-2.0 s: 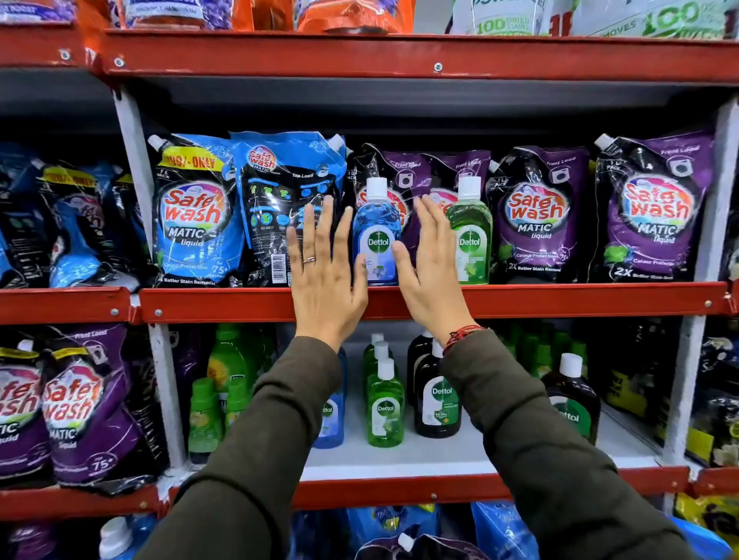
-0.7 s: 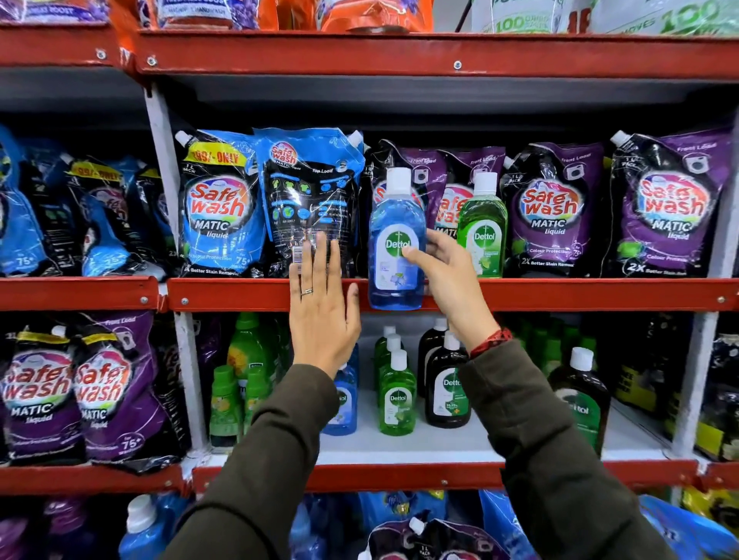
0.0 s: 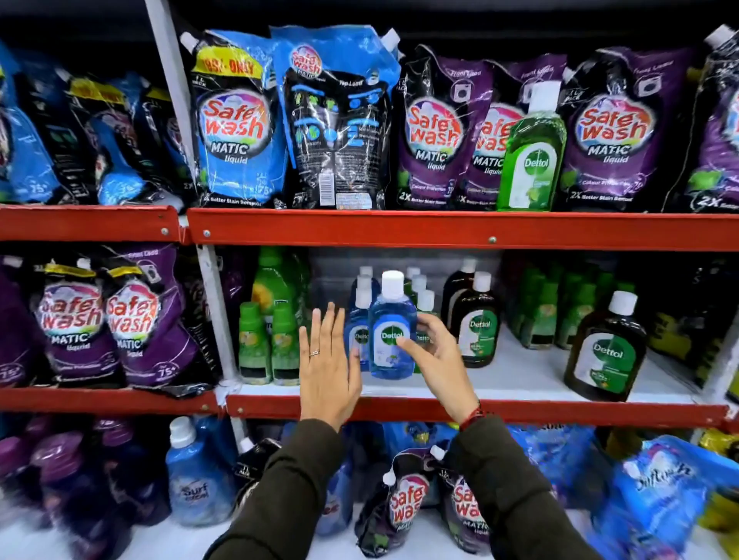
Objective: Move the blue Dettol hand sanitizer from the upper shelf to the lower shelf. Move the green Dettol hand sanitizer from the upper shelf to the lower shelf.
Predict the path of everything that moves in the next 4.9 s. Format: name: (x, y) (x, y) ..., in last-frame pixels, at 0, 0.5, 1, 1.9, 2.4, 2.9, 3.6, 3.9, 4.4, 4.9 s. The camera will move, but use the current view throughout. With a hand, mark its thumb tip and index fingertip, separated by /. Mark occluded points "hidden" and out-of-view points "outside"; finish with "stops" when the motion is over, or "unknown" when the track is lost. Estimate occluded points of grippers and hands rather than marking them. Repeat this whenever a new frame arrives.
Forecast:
blue Dettol bottle: (391, 331) (363, 352) (359, 353) (411, 340) stops
green Dettol bottle: (533, 156) (533, 156) (533, 156) (533, 156) (533, 156) (521, 168) (518, 198) (498, 258) (455, 345) (430, 359)
left hand: (352, 349)/(337, 312) (345, 383)/(332, 358) (345, 384)/(330, 361) (426, 317)/(409, 275) (453, 233)/(433, 188) (455, 231)/(434, 186) (446, 247)/(433, 201) (436, 289)/(426, 247) (420, 382)/(410, 347) (421, 399)/(403, 372)
right hand: (401, 341)/(406, 318) (375, 365)/(380, 347) (370, 365)/(375, 348) (465, 309)/(477, 285) (541, 175)/(574, 147) (536, 168)/(528, 166) (535, 190)/(526, 185) (510, 252)/(505, 243) (463, 346)/(464, 334) (440, 361)/(442, 351)

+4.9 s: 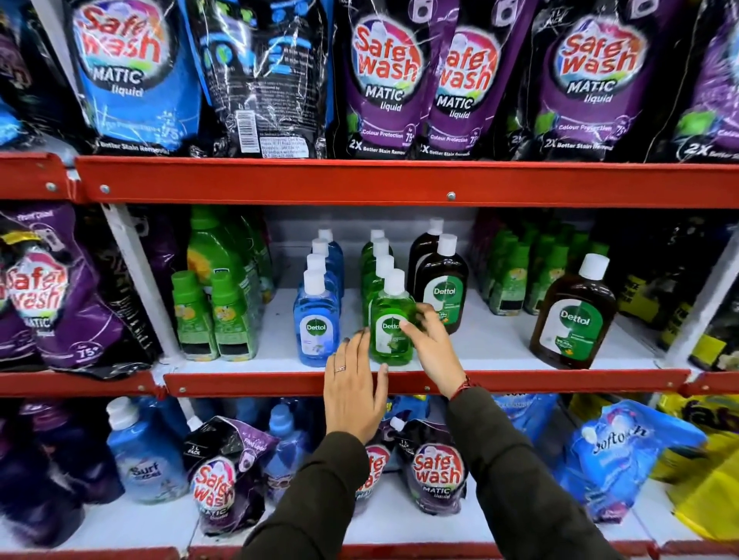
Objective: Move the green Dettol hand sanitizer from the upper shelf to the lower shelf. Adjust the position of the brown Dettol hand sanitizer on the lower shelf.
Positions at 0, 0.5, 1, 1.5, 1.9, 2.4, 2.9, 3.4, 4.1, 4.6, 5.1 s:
brown Dettol bottle: (575, 316) (575, 316) (575, 316) (575, 316) (575, 316) (574, 324) (471, 314) (458, 316) (462, 314) (460, 315) (455, 314)
left hand: (381, 365)/(363, 336) (380, 366)/(362, 335) (381, 368)/(360, 339) (384, 371)/(359, 341) (385, 372)/(360, 342) (385, 371)/(360, 342) (384, 371)/(360, 340) (384, 370)/(364, 336) (452, 332)/(425, 308) (458, 332)/(427, 307) (399, 343)/(381, 313)
right hand: (402, 324)/(406, 312) (400, 324)/(402, 310) (399, 322)/(402, 309) (468, 313)/(482, 289) (567, 310)/(637, 300) (549, 323)/(577, 309) (464, 325)/(477, 298) (455, 329)/(465, 300) (483, 317)/(472, 307) (475, 323)/(472, 309) (469, 334)/(470, 312)

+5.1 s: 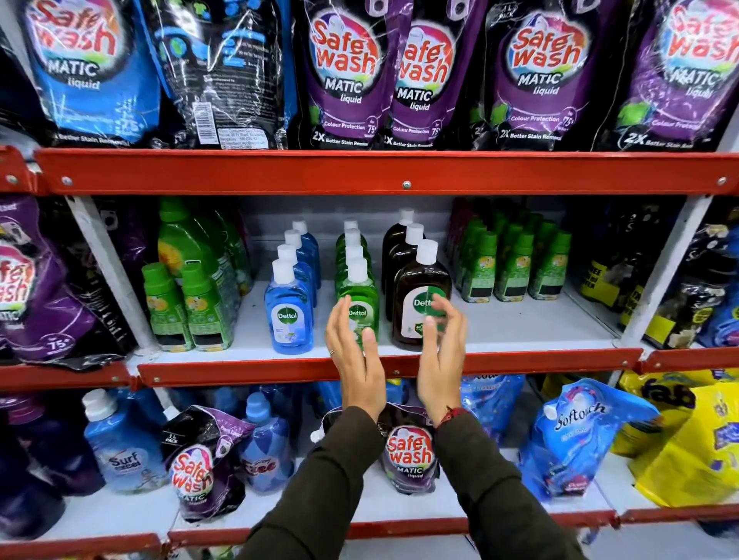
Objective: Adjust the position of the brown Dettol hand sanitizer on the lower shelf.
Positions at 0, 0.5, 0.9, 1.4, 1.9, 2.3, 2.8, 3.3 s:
left hand: (364, 327)/(348, 300) (345, 306)/(338, 287) (342, 308)/(335, 287) (299, 324)/(297, 302) (267, 310)/(260, 298) (266, 311)/(256, 295) (269, 315)/(254, 299) (363, 329)/(366, 307)
right hand: (429, 317)/(432, 297) (371, 310)/(377, 292) (367, 311)/(373, 292) (352, 337)/(353, 313) (291, 318)/(308, 299) (290, 323)/(307, 299) (301, 325)/(315, 302) (433, 319)/(440, 302)

